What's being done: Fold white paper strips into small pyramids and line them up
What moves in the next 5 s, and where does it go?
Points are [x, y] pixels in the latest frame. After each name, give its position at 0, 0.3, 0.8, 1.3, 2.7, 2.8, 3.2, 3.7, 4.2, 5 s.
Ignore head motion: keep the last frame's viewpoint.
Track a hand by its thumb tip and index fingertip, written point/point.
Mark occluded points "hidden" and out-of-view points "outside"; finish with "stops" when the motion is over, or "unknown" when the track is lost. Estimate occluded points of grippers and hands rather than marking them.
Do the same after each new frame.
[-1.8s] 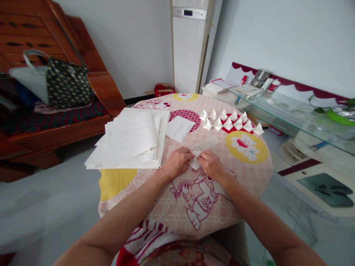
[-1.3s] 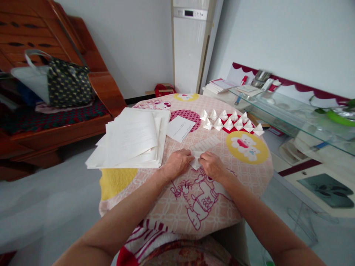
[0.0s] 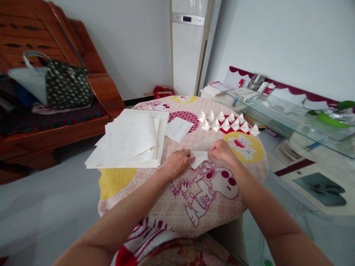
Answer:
folded white paper: [198, 158] [195, 160] [194, 159] [193, 159] [195, 149] [195, 148] [191, 156] stops
left hand: [189, 161]/[193, 161] [187, 160]/[193, 160] [190, 154]/[192, 145] [183, 154]/[191, 145] [187, 149]/[188, 150] [185, 149]/[188, 149] [182, 161]/[187, 160] [184, 157]/[183, 161] [177, 161]/[178, 160] [176, 162]/[176, 162]
right hand: [210, 153]/[209, 155] [196, 157]/[196, 158] [194, 158]/[196, 158] [194, 158]/[196, 158] [204, 149]/[203, 150] [205, 149]/[201, 150] [199, 161]/[197, 165] [198, 160]/[199, 165] stops

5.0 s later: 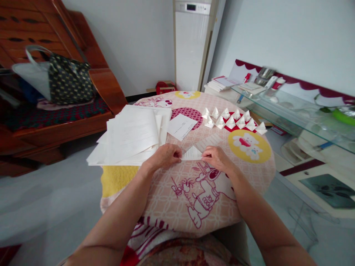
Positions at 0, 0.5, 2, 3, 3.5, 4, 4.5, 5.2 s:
left hand: [178, 160]/[178, 161] [186, 155]/[183, 159] [185, 155]/[183, 157] [188, 160]/[198, 160] [188, 159]/[198, 161] [188, 159]/[198, 160] [184, 156]/[194, 157] [188, 156]/[192, 153]
right hand: [203, 158]/[203, 162] [203, 156]/[203, 160] [202, 155]/[202, 157] [206, 153]/[205, 153] [200, 157]/[198, 157] [212, 156]/[210, 157] [197, 156]/[196, 156] [198, 157]/[196, 157]

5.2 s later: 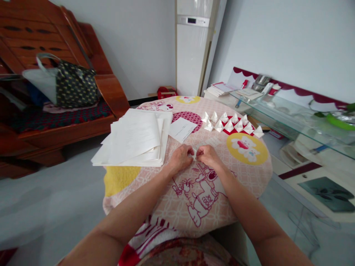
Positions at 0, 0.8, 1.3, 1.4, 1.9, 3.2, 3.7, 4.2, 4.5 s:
folded white paper: [195, 154] [192, 155] [195, 154] [197, 152] [197, 144] [192, 145] [194, 150] [194, 156] [195, 155]
left hand: [188, 158]/[193, 155] [177, 158]/[187, 154] [189, 156]/[188, 155] [191, 153]/[190, 153] [192, 145]/[188, 144] [191, 144]/[187, 146] [194, 149]/[192, 151] [197, 155]/[195, 152] [199, 155]/[195, 151]
right hand: [198, 158]/[196, 158] [199, 159]/[197, 159] [198, 150]/[200, 149] [199, 148]/[201, 148] [201, 144]/[202, 147] [197, 146]/[200, 156] [201, 144]/[195, 141] [199, 150]/[199, 151] [199, 149]/[199, 151]

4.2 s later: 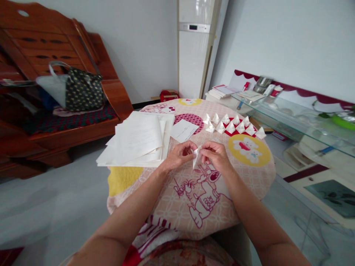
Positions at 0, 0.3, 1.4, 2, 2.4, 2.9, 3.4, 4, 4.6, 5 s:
folded white paper: [196, 157] [197, 155] [196, 158] [197, 158] [196, 157] [196, 159] [198, 156] [200, 149] [193, 154] [196, 153]
left hand: [198, 156]/[196, 153] [201, 156]/[196, 151] [196, 153]/[193, 155] [196, 146]/[191, 156] [196, 147]/[192, 156] [198, 149]/[193, 155] [196, 148]/[192, 156] [190, 149]/[189, 150] [193, 149]/[191, 151] [199, 154]/[195, 149]
right hand: [200, 151]/[201, 152] [201, 149]/[200, 152] [197, 150]/[200, 154] [197, 151]/[199, 154] [197, 151]/[199, 155] [199, 148]/[200, 154] [204, 146]/[205, 152] [212, 144]/[212, 146] [199, 154]/[193, 144] [202, 150]/[199, 149]

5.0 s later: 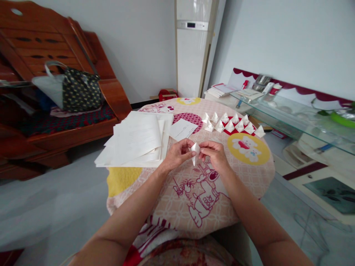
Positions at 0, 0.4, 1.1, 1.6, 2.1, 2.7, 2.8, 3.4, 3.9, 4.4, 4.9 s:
folded white paper: [195, 152] [196, 152] [198, 156] [197, 157] [197, 158] [198, 156] [198, 156] [198, 155] [196, 159] [196, 156] [196, 163]
left hand: [198, 154]/[194, 149] [198, 152]/[195, 148] [196, 153]/[193, 155] [196, 153]/[193, 156] [195, 154]/[192, 156] [196, 148]/[193, 155] [196, 149]/[193, 155] [196, 148]/[192, 155] [198, 150]/[192, 154] [197, 150]/[192, 156] [195, 165]/[192, 167]
right hand: [201, 149]/[198, 148] [201, 148]/[200, 149] [197, 149]/[200, 153] [196, 150]/[200, 155] [197, 151]/[200, 155] [200, 150]/[200, 152] [200, 150]/[200, 152] [201, 147]/[200, 151] [197, 150]/[200, 156] [198, 154]/[201, 157] [199, 165]/[202, 167]

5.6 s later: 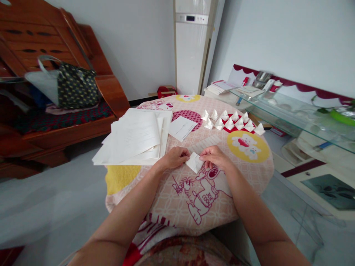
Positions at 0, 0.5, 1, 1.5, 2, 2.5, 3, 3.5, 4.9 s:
folded white paper: [195, 163] [195, 159] [194, 156] [194, 153] [193, 153] [192, 156] [191, 156] [190, 148] [197, 148]
left hand: [189, 158]/[188, 161] [193, 154]/[189, 157] [194, 154]/[190, 153] [196, 150]/[190, 150] [195, 149]/[188, 150] [195, 148]/[192, 147] [194, 146]/[190, 149] [190, 141]/[185, 144] [196, 148]/[190, 150]
right hand: [199, 159]/[200, 160] [199, 155]/[200, 156] [200, 153]/[201, 155] [198, 152]/[200, 155] [197, 150]/[200, 153] [196, 151]/[199, 155] [197, 149]/[198, 153] [196, 150]/[198, 151] [203, 145]/[204, 147]

